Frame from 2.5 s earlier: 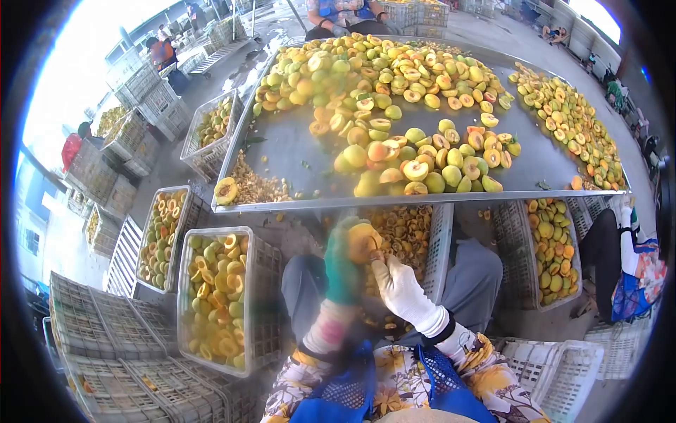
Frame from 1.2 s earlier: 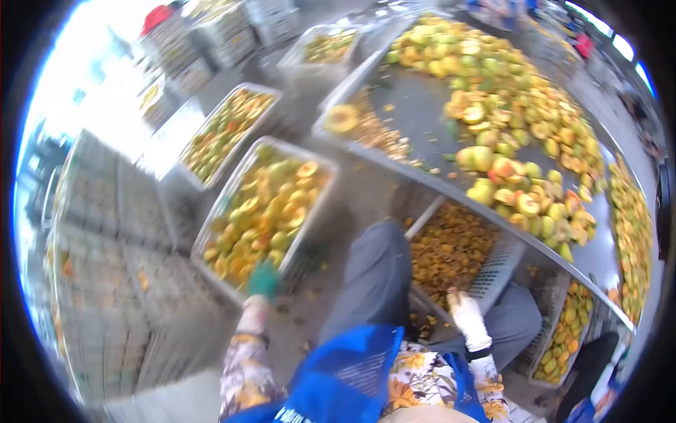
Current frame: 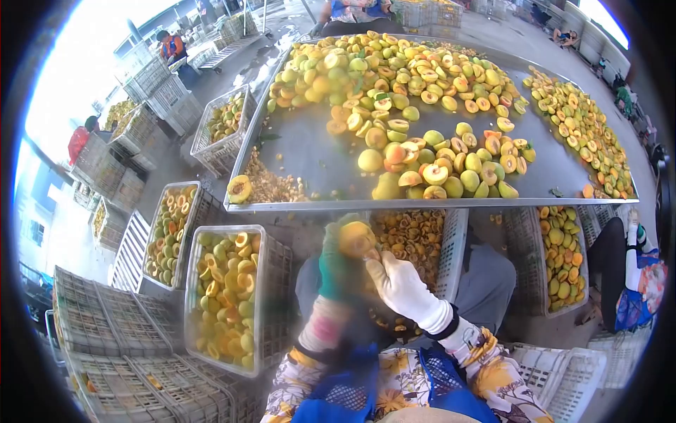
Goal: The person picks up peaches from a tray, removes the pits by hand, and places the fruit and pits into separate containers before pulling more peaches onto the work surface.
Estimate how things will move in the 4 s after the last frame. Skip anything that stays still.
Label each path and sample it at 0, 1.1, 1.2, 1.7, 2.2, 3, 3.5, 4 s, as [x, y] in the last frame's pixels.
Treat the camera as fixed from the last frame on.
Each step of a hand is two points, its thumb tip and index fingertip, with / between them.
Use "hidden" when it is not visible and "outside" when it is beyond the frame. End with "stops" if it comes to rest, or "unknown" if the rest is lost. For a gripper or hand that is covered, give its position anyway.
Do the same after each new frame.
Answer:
small pitting knife: [377, 252] [406, 281] [407, 283] hidden hidden [369, 275] [368, 279] [365, 303]
yellow peach half: [356, 238] [259, 285] hidden hidden hidden hidden hidden hidden
yellow peach half: [370, 161] [370, 161] [370, 161] [370, 161] [354, 164] [363, 258] [359, 261] [373, 279]
left hand: [326, 225]/[355, 217] [241, 288]/[235, 280] [219, 307]/[213, 302] [291, 215]/[293, 205] [354, 155]/[358, 157] [350, 252]/[356, 241] [351, 261]/[356, 247] [370, 271]/[375, 262]
right hand: [372, 265]/[375, 263] [397, 287]/[399, 291] [402, 289]/[411, 292] [390, 289]/[400, 290] [417, 274]/[421, 277] [365, 284]/[381, 283] [364, 283]/[373, 298] [364, 286]/[369, 310]

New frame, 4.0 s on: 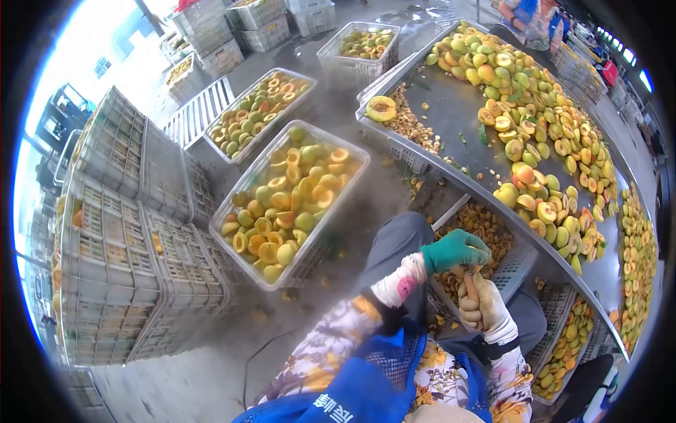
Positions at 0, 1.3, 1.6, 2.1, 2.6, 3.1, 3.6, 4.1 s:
small pitting knife: [469, 283] [452, 274] [466, 265] [493, 245] [484, 209] [475, 216] [469, 252] hidden
yellow peach half: [487, 115] [487, 115] [487, 115] [480, 129] [471, 195] [471, 210] [360, 173] hidden
left hand: [482, 257]/[486, 252] [270, 157]/[264, 151] [486, 116]/[482, 112] [492, 115]/[492, 121] [476, 182]/[475, 172] [482, 188]/[487, 197] [359, 157]/[361, 153] [324, 104]/[318, 94]
right hand: [480, 268]/[466, 292] [449, 276]/[455, 283] [454, 264]/[456, 273] [489, 248]/[490, 247] [480, 215]/[480, 220] [480, 214]/[464, 245] [469, 259]/[470, 265] [455, 272]/[460, 281]

